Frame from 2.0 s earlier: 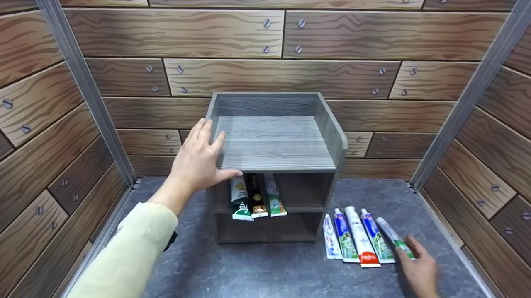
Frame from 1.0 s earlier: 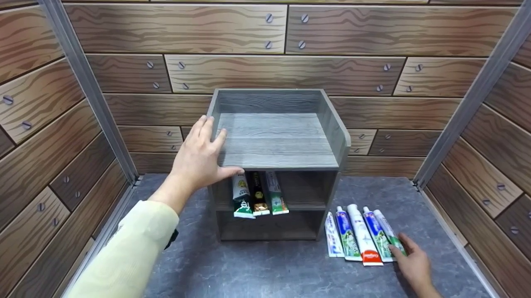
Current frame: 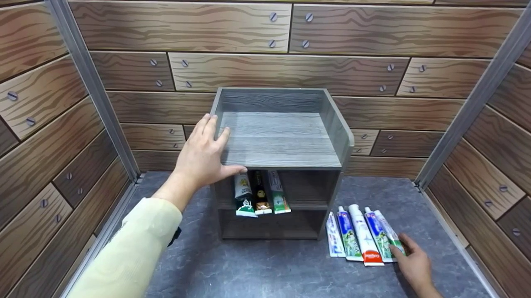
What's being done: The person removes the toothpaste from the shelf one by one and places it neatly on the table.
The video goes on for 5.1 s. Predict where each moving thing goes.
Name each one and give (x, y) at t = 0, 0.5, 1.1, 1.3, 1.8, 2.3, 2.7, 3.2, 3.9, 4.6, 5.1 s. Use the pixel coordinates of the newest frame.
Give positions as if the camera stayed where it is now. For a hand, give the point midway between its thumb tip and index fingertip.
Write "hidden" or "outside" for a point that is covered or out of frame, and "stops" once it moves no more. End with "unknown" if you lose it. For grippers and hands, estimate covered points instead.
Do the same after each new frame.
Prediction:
right hand: (400, 241) (400, 240) (401, 233) (391, 227) (366, 224) (336, 218) (313, 206) (300, 198) (287, 194) stops

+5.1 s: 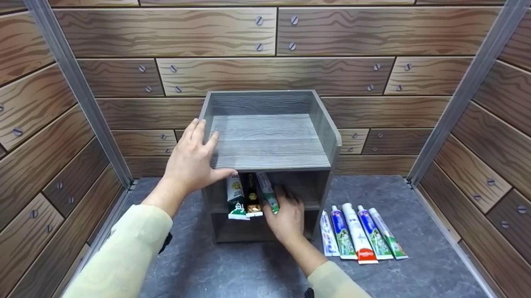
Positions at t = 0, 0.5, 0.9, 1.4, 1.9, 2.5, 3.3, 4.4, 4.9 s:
white and green toothpaste tube with wide cap: (266, 189) (267, 188) (269, 189) (270, 191) (271, 196) (280, 207) (320, 224) (392, 218) (397, 220)
right hand: (279, 197) (279, 198) (281, 199) (282, 201) (283, 207) (294, 216) (333, 232) (400, 227) (406, 227)

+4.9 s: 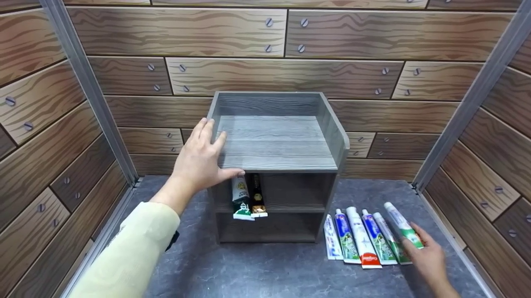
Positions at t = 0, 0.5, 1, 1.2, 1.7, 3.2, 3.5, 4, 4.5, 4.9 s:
white and green toothpaste tube with wide cap: (402, 225) (405, 234) (401, 232) (400, 233) (399, 234) (403, 238) stops
right hand: (411, 233) (413, 240) (411, 241) (410, 241) (409, 242) (360, 225) (329, 219) (287, 204) (270, 200) (268, 200)

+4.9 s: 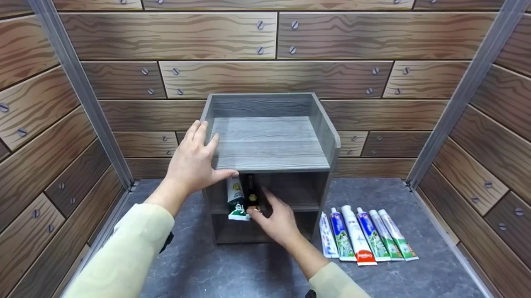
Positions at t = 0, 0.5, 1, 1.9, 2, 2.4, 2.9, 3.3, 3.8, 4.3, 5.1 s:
black and gold toothpaste tube: (251, 193) (252, 193) (252, 194) (251, 193) (251, 193) (251, 193) (251, 191) (253, 191) (259, 194) (268, 201) (303, 217)
right hand: (263, 200) (262, 201) (263, 201) (264, 202) (264, 201) (264, 201) (262, 199) (266, 200) (275, 205) (286, 213) (320, 230)

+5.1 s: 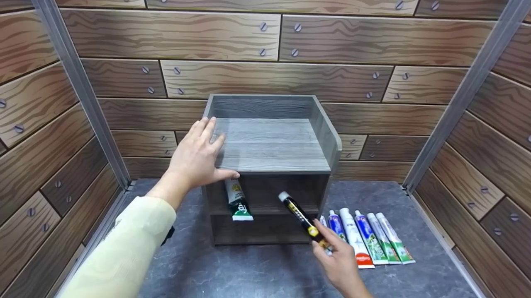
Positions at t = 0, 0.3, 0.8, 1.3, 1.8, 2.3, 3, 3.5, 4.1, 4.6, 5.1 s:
black and gold toothpaste tube: (303, 219) (323, 229) (364, 238) (398, 229) (412, 228) (409, 236) (405, 238) (404, 237) (407, 238) stops
right hand: (320, 232) (338, 242) (379, 251) (410, 239) (423, 238) (419, 243) (415, 246) (415, 244) (419, 244) (399, 230) (348, 228)

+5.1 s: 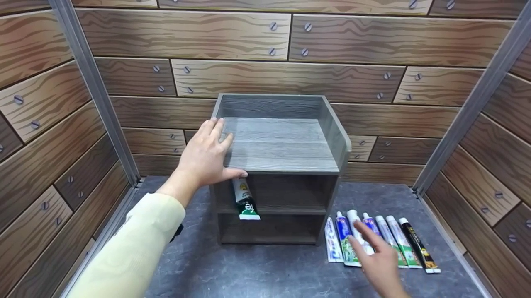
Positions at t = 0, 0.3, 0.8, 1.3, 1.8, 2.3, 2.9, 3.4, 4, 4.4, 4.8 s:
wide white and dark green toothpaste tube with yellow logo: (243, 194) (243, 194) (243, 194) (243, 194) (243, 193) (242, 193) (241, 193) (240, 193) (244, 195) (251, 203) (264, 217)
right hand: (357, 231) (325, 221) (282, 201) (259, 196) (253, 197) (250, 198) (248, 199) (250, 201) (257, 205) (266, 215) (280, 228)

